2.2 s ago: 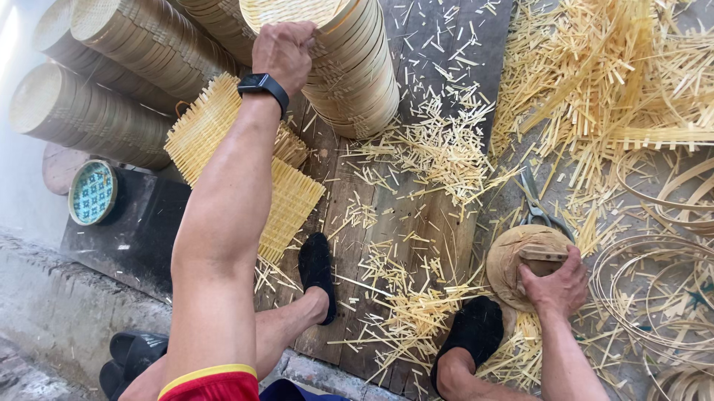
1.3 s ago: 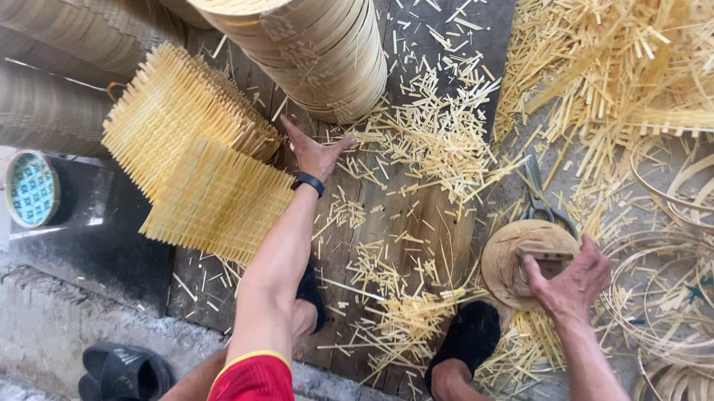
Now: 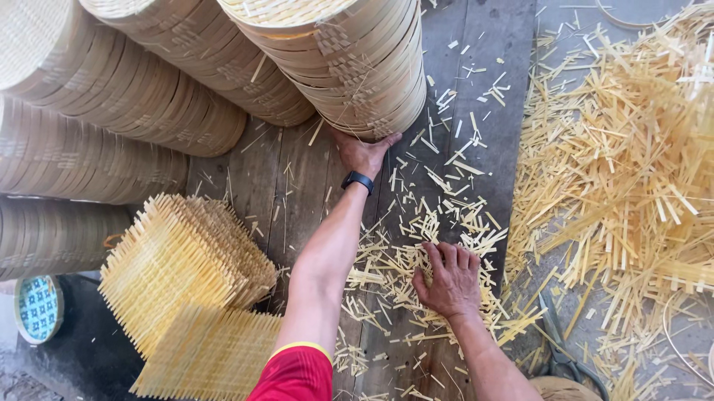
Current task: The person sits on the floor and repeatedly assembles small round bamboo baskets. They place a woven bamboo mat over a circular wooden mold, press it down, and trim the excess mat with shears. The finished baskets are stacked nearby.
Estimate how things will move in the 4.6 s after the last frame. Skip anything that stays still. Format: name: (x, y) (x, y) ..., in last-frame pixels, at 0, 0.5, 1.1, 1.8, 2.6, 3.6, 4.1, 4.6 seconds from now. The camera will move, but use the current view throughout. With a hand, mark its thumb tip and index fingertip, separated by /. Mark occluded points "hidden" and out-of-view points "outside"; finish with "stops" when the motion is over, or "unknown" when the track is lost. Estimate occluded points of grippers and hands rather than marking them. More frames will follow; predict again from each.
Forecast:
tall stack of round bamboo baskets: (348, 58) (373, 61) hidden hidden hidden hidden hidden hidden
round wooden mold with block handle: (561, 391) (561, 391) (561, 391) (561, 391) (561, 391) (561, 391) (561, 391) outside
left hand: (399, 135)/(330, 117) (406, 118)/(328, 101) (422, 280)/(390, 246) outside/(276, 396) outside outside outside outside
right hand: (419, 270)/(427, 241) (423, 265)/(429, 241) (554, 358)/(556, 330) outside unknown

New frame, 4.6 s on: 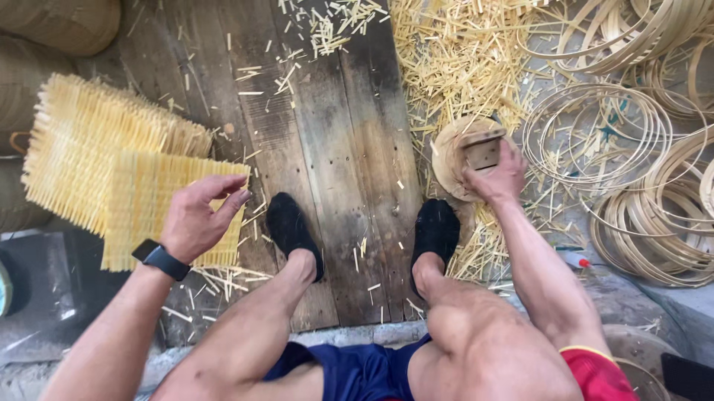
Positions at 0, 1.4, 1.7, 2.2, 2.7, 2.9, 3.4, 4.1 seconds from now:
round wooden mold with block handle: (471, 157) (373, 149) (373, 149) hidden hidden hidden hidden hidden
woven bamboo mat: (167, 207) (180, 193) (157, 198) (362, 143) (362, 148) (362, 146) (355, 153) (355, 153)
thin bamboo hoop: hidden hidden hidden hidden hidden hidden (583, 123) (409, 146)
left hand: (244, 195)/(242, 179) (180, 244)/(177, 252) (152, 248)/(154, 256) (292, 146)/(285, 150) (315, 163)/(303, 154) (319, 164)/(301, 153) (271, 166)/(256, 162) (307, 115)/(341, 115)
right hand: (465, 168)/(499, 142) (423, 170)/(417, 178) (422, 168)/(416, 176) (430, 126)/(413, 133) (409, 148)/(415, 138) (411, 144)/(417, 132) (546, 164)/(548, 169) (467, 218)/(458, 206)

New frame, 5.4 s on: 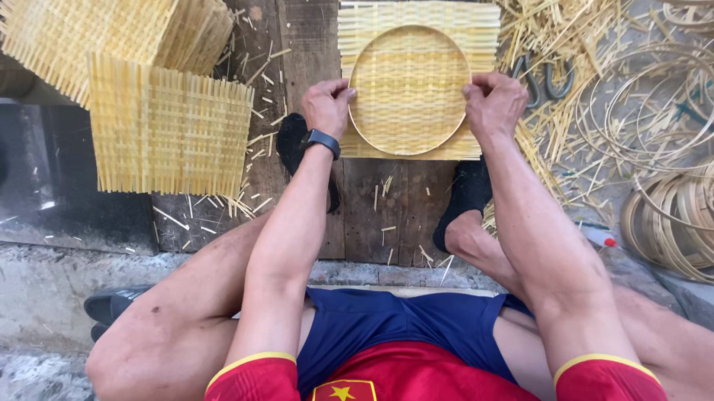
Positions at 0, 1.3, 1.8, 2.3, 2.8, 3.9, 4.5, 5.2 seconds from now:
round wooden mold with block handle: (423, 77) (423, 77) (423, 77) (423, 77) (423, 77) (423, 77) (413, 78) (416, 91)
large metal shears: (543, 76) (543, 76) (543, 76) (543, 76) (543, 76) (543, 76) (527, 90) (475, 97)
left hand: (350, 91)/(345, 80) (352, 80)/(346, 77) (408, 32)/(404, 20) (413, 27)/(408, 26) (413, 20)/(398, 35) (373, 145)/(387, 132) (422, 125)/(414, 57) (441, 113)/(401, 75)
right hand: (470, 87)/(475, 80) (471, 74)/(476, 74) (377, 151)/(385, 95) (425, 59)/(419, 39) (436, 28)/(444, 50) (532, 116)/(550, 104) (514, 120)/(514, 113) (490, 115)/(512, 105)

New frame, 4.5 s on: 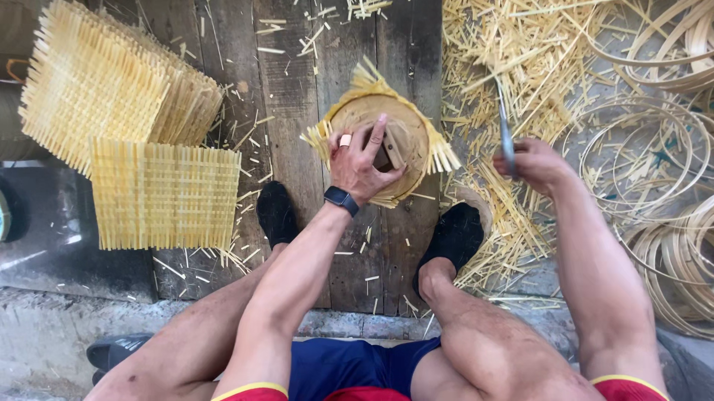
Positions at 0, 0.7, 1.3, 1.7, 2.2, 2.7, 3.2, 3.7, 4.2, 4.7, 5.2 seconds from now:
round wooden mold with block handle: (379, 144) (387, 152) (398, 153) (402, 158) (401, 158) (404, 159) (399, 160) (400, 164) (398, 167) stops
large metal shears: (505, 136) (457, 142) (466, 134) (465, 133) (462, 131) (472, 133) (471, 135) (458, 132) (451, 133) (457, 135) (459, 134)
woven bamboo mat: (379, 141) (388, 148) (398, 152) (402, 158) (402, 158) (404, 158) (399, 158) (401, 163) stops
thin bamboo hoop: (379, 146) (387, 153) (398, 154) (403, 158) (403, 158) (406, 157) (401, 158) (402, 163) (400, 165) stops
left hand: (400, 176)/(384, 120) (418, 164)/(378, 131) (414, 181)/(412, 146) (405, 190)/(420, 154) (423, 174)/(394, 121) (410, 189)/(421, 130) (429, 172)/(401, 128) (413, 194)/(427, 153) (394, 204)/(425, 179) (411, 188)/(404, 132) (391, 197)/(424, 147)
right hand: (494, 166)/(495, 157) (471, 160)/(493, 149) (479, 147)/(501, 140) (480, 144)/(503, 135) (476, 141)/(500, 134) (488, 134)/(506, 137) (488, 142)/(508, 132) (474, 139)/(498, 127) (473, 138)/(491, 131) (479, 137)/(496, 133) (479, 144)/(497, 131)

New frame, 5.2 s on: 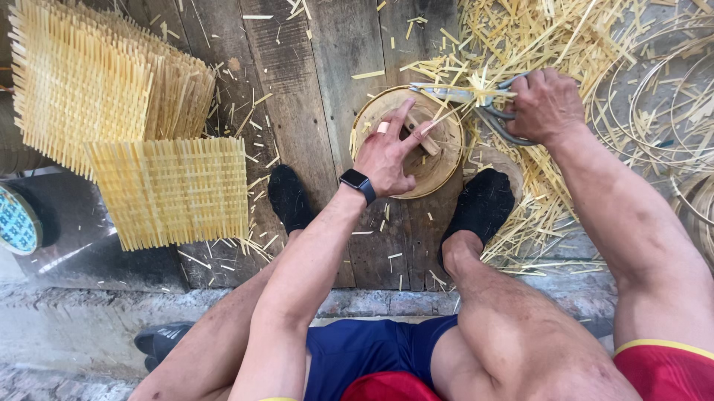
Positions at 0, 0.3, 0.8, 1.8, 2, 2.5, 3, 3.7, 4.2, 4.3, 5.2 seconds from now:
round wooden mold with block handle: (407, 141) (409, 144) (416, 147) (416, 149) (420, 144) (418, 131) (417, 125) (451, 143) (509, 136) (503, 133) (426, 104)
large metal shears: (480, 98) (477, 98) (552, 59) stops
woven bamboo mat: (407, 141) (410, 143) (417, 145) (416, 148) (419, 145) (418, 133) (417, 126) (391, 130) (358, 118) (349, 102) outside
thin bamboo hoop: (407, 141) (410, 143) (417, 145) (416, 148) (419, 145) (418, 133) (417, 126) (391, 130) (358, 118) (349, 102) outside
left hand: (405, 178)/(436, 121) (397, 180)/(444, 134) (411, 106)/(400, 86) (372, 135)/(365, 130) (367, 129)/(364, 125) (384, 159)/(389, 160) (388, 164)/(385, 154) (334, 119)/(356, 129) (398, 145)/(379, 115) (386, 148)/(391, 128) (260, 52)/(238, 23)
right hand: (505, 106)/(526, 88) (504, 105)/(522, 100) (482, 126)/(488, 120) (465, 149)/(471, 143) (469, 148)/(469, 143) (454, 159)/(453, 160) (453, 154)/(454, 154) (478, 147)/(459, 120) (542, 149)/(520, 124) (535, 145)/(519, 118) (457, 117)/(444, 88)

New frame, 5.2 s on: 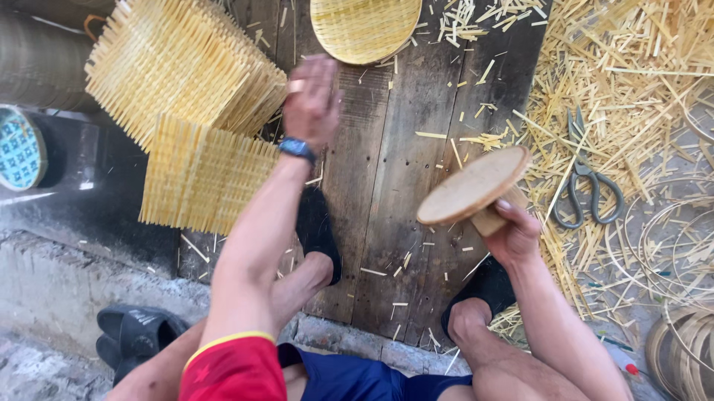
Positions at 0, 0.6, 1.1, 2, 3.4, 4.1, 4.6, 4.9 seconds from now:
round wooden mold with block handle: (476, 188) (481, 233) hidden hidden hidden hidden hidden hidden
woven bamboo mat: (205, 176) (209, 201) (429, 164) (447, 177) (450, 188) stops
thin bamboo hoop: hidden hidden hidden hidden (494, 266) (445, 187) (444, 181) (444, 180)
left hand: (331, 90)/(323, 61) (170, 191)/(165, 183) (404, 260)/(418, 248) (388, 188)/(382, 174) (417, 171)/(406, 198) (388, 171)/(384, 160) stops
right hand: (503, 209)/(491, 177) (515, 243)/(512, 224) (542, 226)/(513, 217) (525, 211)/(534, 204) (603, 253)/(570, 274) (509, 198)/(519, 187) (507, 193)/(516, 184) (508, 192)/(514, 183)

